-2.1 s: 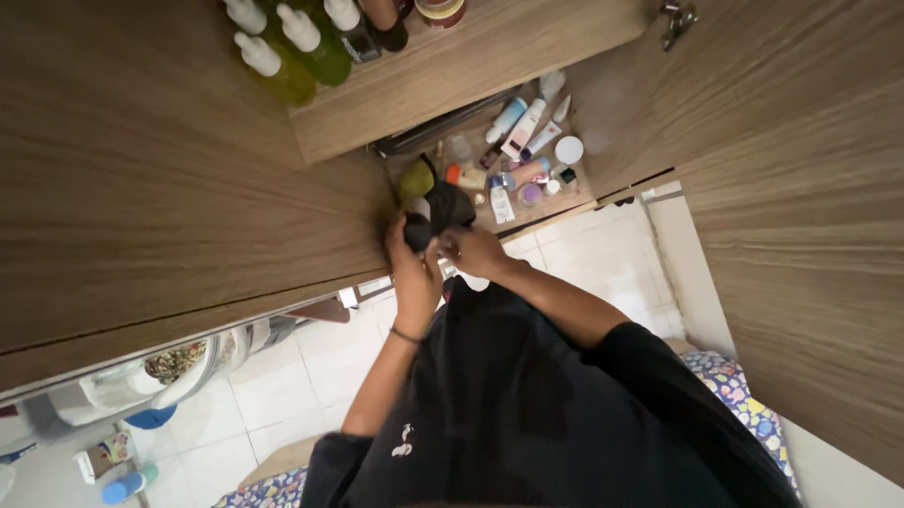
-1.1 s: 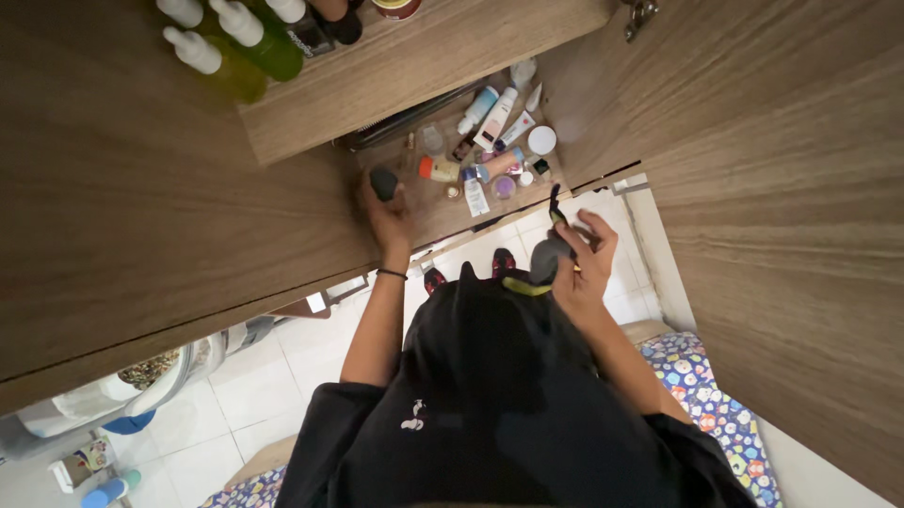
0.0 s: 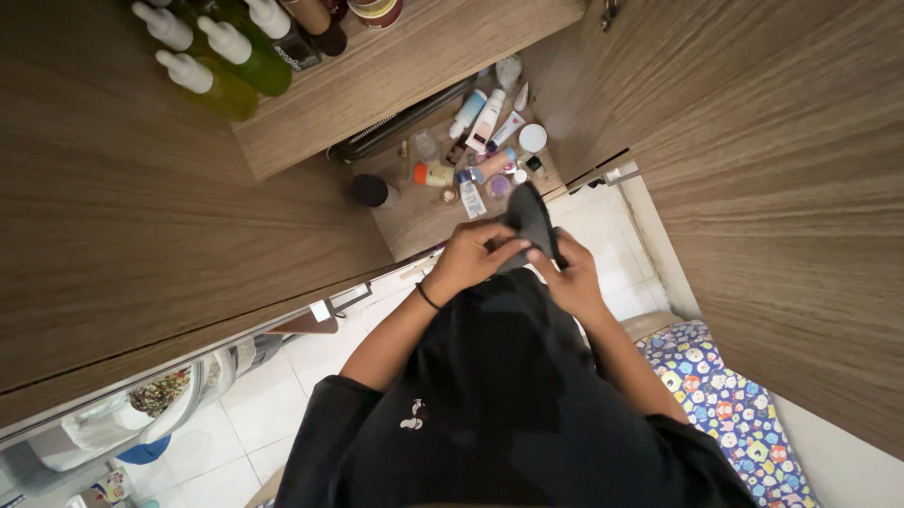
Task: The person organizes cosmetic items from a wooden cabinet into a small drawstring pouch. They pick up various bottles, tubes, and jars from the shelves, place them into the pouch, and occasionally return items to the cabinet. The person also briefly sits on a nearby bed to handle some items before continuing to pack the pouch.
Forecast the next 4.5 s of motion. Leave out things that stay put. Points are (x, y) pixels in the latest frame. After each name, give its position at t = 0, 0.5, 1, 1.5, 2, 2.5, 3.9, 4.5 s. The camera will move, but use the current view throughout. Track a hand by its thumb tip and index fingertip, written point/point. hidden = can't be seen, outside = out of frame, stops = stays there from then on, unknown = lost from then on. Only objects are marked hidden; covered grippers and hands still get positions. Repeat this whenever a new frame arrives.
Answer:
grey and yellow-green cloth: (531, 226) (582, 222) (578, 247) (524, 242) (504, 265) (483, 304) (549, 413) (488, 301)
frosted bottle with cream cap: (424, 145) (431, 140) (437, 135) (480, 221) (467, 307) (453, 320) (554, 431) (488, 326)
left hand: (519, 240)/(512, 236) (448, 152)/(424, 130) (447, 147)/(429, 128) (455, 214)/(481, 208) (480, 323)/(484, 257) (475, 325)/(477, 267) (560, 435)/(551, 413) (497, 332)/(490, 319)
right hand: (530, 255)/(534, 247) (588, 247)/(584, 242) (594, 253)/(588, 246) (536, 277)/(536, 269) (507, 293)/(501, 276) (487, 317)/(486, 300) (540, 408)/(540, 386) (482, 321)/(486, 310)

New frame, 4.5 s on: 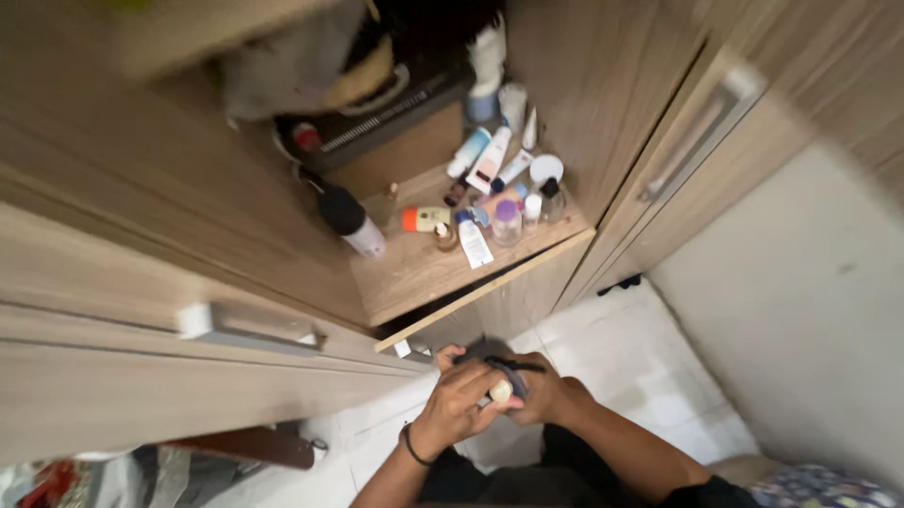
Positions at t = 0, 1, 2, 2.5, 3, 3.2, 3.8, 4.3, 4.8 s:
grey and yellow-green cloth: (501, 371) (486, 419) (490, 354) (495, 346) (493, 339) (493, 343) (495, 375) (497, 382) (503, 362)
frosted bottle with cream cap: (501, 389) hidden (474, 368) (481, 354) (480, 338) (470, 338) (473, 357) (475, 374) (471, 353)
left hand: (518, 407)/(505, 382) (481, 408)/(466, 408) (471, 360)/(462, 368) (477, 363)/(473, 349) (466, 350)/(472, 338) (461, 350)/(461, 337) (492, 392)/(490, 379) (477, 389)/(484, 376) (467, 363)/(453, 334)
right hand: (494, 406)/(499, 386) (485, 412)/(482, 399) (504, 333)/(497, 320) (508, 333)/(505, 321) (495, 344)/(488, 336) (503, 334)/(499, 329) (487, 383)/(484, 366) (489, 369)/(481, 360) (507, 346)/(511, 336)

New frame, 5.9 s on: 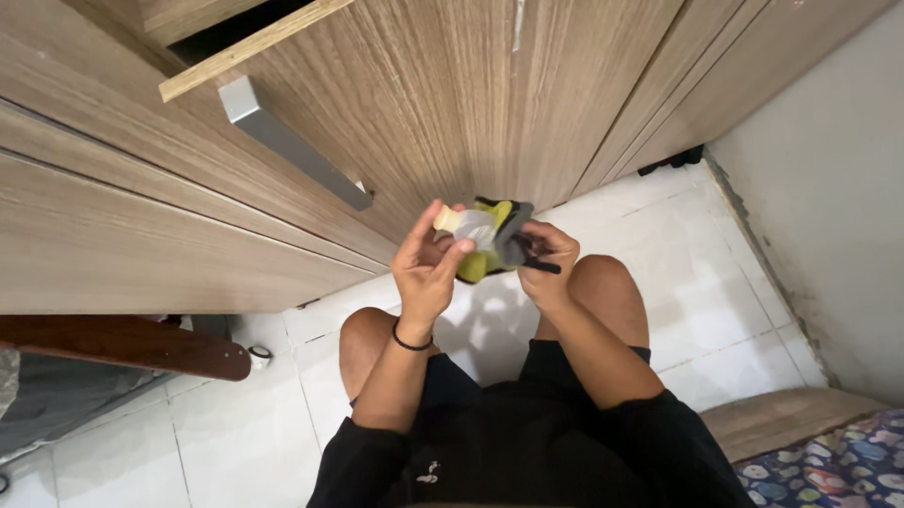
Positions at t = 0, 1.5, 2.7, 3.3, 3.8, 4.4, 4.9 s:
grey and yellow-green cloth: (501, 240) (470, 202) hidden hidden hidden outside outside
left hand: (469, 241)/(439, 195) (457, 211)/(455, 164) unknown
right hand: (510, 241)/(517, 226) (498, 204)/(487, 155) unknown

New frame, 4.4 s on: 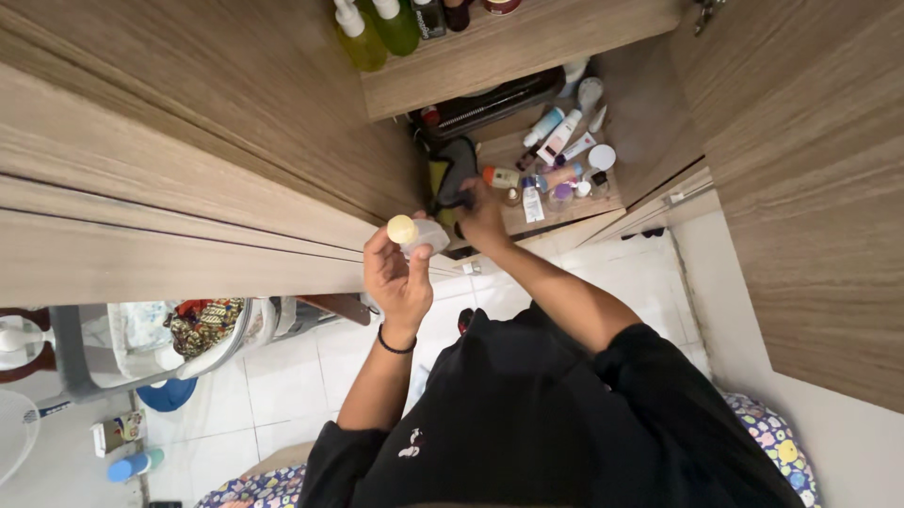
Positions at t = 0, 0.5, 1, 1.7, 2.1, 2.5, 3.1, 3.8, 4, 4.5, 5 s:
grey and yellow-green cloth: (452, 179) (472, 233) stops
frosted bottle with cream cap: (420, 236) (453, 221) (498, 176) outside outside outside hidden hidden hidden hidden hidden
left hand: (427, 246)/(399, 224) (463, 232)/(442, 211) (504, 198)/(481, 162) (489, 125)/(459, 60) (483, 114)/(456, 57) (482, 112)/(457, 58) (480, 113)/(459, 53) (485, 116)/(462, 55) (485, 116)/(462, 55) (471, 110)/(459, 54) (467, 111)/(457, 57)
right hand: (458, 206)/(459, 188) (469, 217)/(464, 204) (497, 181)/(508, 156) outside outside outside outside outside outside outside outside

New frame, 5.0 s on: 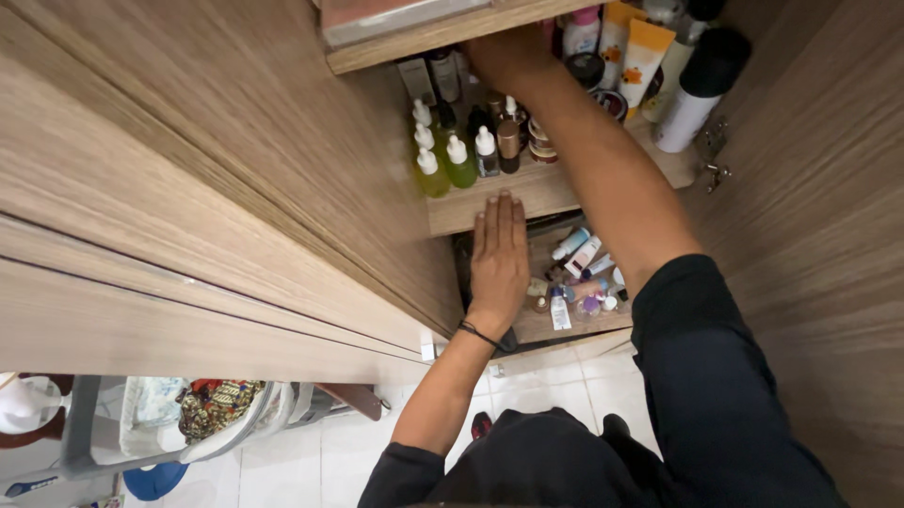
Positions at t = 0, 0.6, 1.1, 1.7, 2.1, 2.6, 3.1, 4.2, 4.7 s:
grey and yellow-green cloth: (507, 340) (507, 340) (507, 340) (507, 340) (507, 340) (507, 340) (507, 340) (498, 297) (554, 341)
clear glass perfume bottle with black top: (623, 298) (623, 298) (623, 298) (623, 298) (623, 298) (635, 303) (583, 323) (473, 329) (515, 339)
left hand: (518, 240)/(513, 200) (519, 242)/(514, 203) (521, 241)/(518, 201) (551, 310)/(552, 293) (548, 339)/(550, 326) (548, 347)/(548, 332) (575, 349)/(571, 313) (478, 350)/(478, 337) (511, 356)/(512, 340)
right hand: (468, 37)/(466, 19) (496, 19)/(499, 13) (533, 15)/(545, 9) (634, 320)/(641, 300) (631, 314)/(641, 291) (633, 309)/(647, 302) (602, 334)/(607, 316) (496, 295)/(504, 288) (542, 340)/(548, 333)

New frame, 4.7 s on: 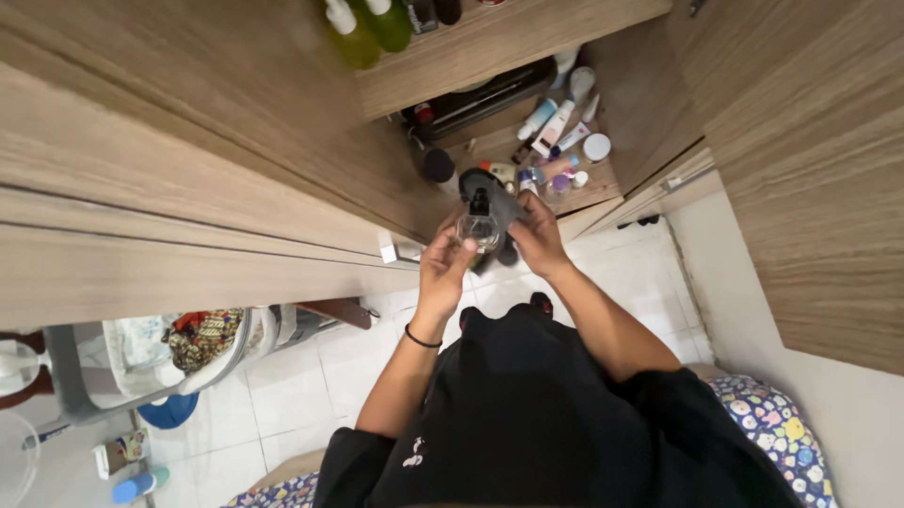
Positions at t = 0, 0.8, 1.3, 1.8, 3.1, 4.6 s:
grey and yellow-green cloth: (494, 209) (554, 224) (533, 223) (525, 229) (537, 226) (514, 247)
clear glass perfume bottle with black top: (477, 227) (526, 204) (517, 213) (509, 206) (530, 203) (512, 218)
left hand: (472, 243)/(473, 227) (522, 233)/(523, 214) (515, 242)/(513, 217) (512, 232)/(510, 215) (514, 242)/(527, 207) (515, 263)/(498, 199)
right hand: (505, 224)/(511, 216) (548, 233)/(568, 205) (533, 226)/(538, 173) (531, 223)/(532, 169) (541, 243)/(551, 175) (523, 236)/(512, 205)

